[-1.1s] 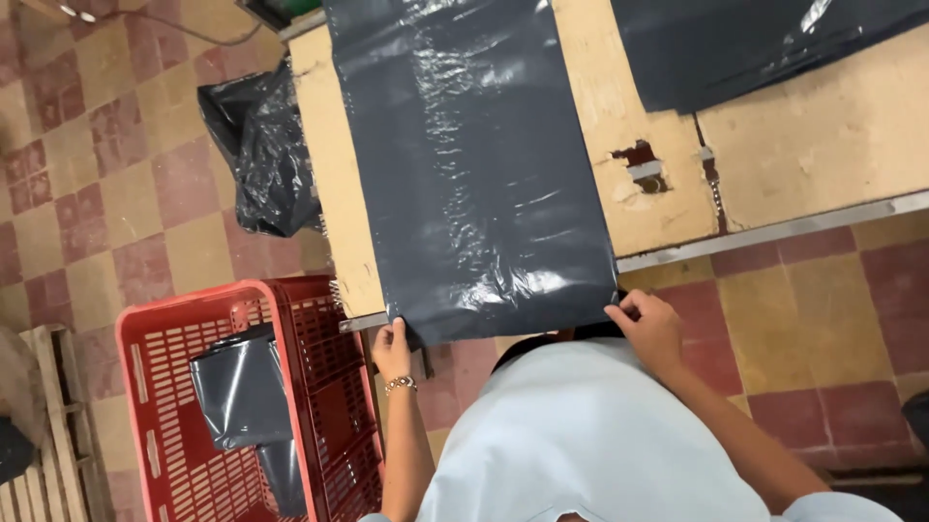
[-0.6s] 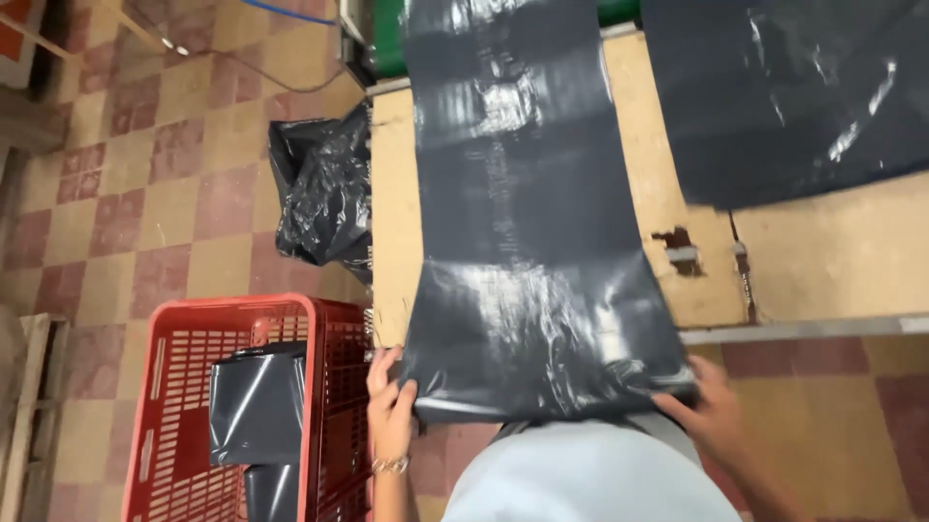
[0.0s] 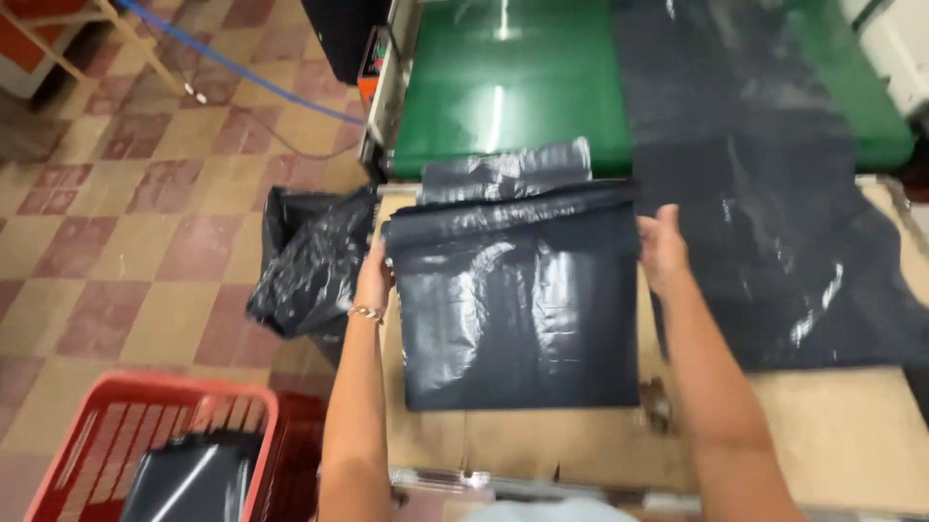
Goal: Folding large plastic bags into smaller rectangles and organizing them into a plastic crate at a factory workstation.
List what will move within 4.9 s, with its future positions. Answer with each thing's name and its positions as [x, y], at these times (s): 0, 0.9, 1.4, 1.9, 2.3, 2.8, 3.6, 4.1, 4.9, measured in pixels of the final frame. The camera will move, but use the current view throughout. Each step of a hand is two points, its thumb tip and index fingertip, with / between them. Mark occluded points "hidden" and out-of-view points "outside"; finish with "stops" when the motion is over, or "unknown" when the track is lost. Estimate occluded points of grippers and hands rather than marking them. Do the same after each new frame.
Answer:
black plastic bag: [515, 290] [513, 273] [518, 321] [514, 327] [516, 333] [514, 327] [530, 373] [541, 354] [476, 357]
black plastic bag: [755, 196] [755, 196] [755, 196] [755, 196] [755, 196] [755, 196] [755, 196] [755, 196] [831, 204]
left hand: [385, 233]/[400, 236] [508, 259]/[504, 242] [406, 263]/[429, 268] [508, 297]/[496, 263] [464, 425]/[449, 361] [443, 398]/[432, 390] [483, 330]/[493, 380] [485, 345]/[461, 343] [790, 308]/[755, 272]
right hand: [664, 211]/[630, 227] [556, 198]/[563, 180] [601, 309]/[590, 315] [512, 300]/[513, 264] [582, 414]/[572, 347] [592, 374]/[602, 368] [566, 441]/[565, 437] [588, 394]/[586, 397] [926, 269]/outside

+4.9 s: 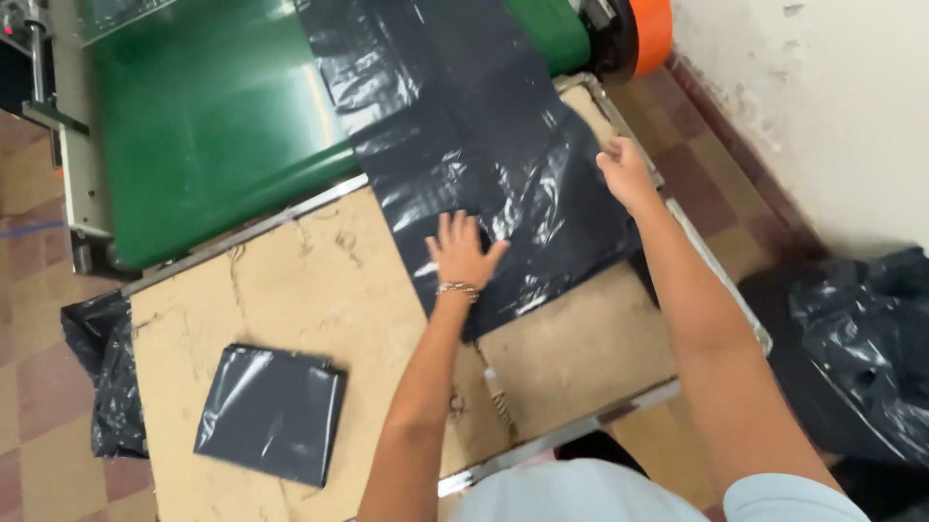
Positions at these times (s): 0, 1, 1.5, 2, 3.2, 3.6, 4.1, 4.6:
black plastic bag: [472, 145] [453, 158] [464, 163] [497, 183] [476, 201] [474, 194] [455, 151] [482, 276]
left hand: [504, 244]/[471, 221] [549, 151]/[544, 144] [581, 154]/[570, 155] [449, 259]/[421, 269] [428, 268]/[423, 274] [435, 260]/[410, 271] [488, 303]/[439, 278] outside
right hand: [596, 158]/[611, 143] [579, 151]/[588, 157] [566, 126]/[584, 140] [574, 166]/[577, 146] [559, 176]/[583, 154] [539, 178]/[552, 171] [506, 124]/[524, 101] [635, 361]/[621, 336]

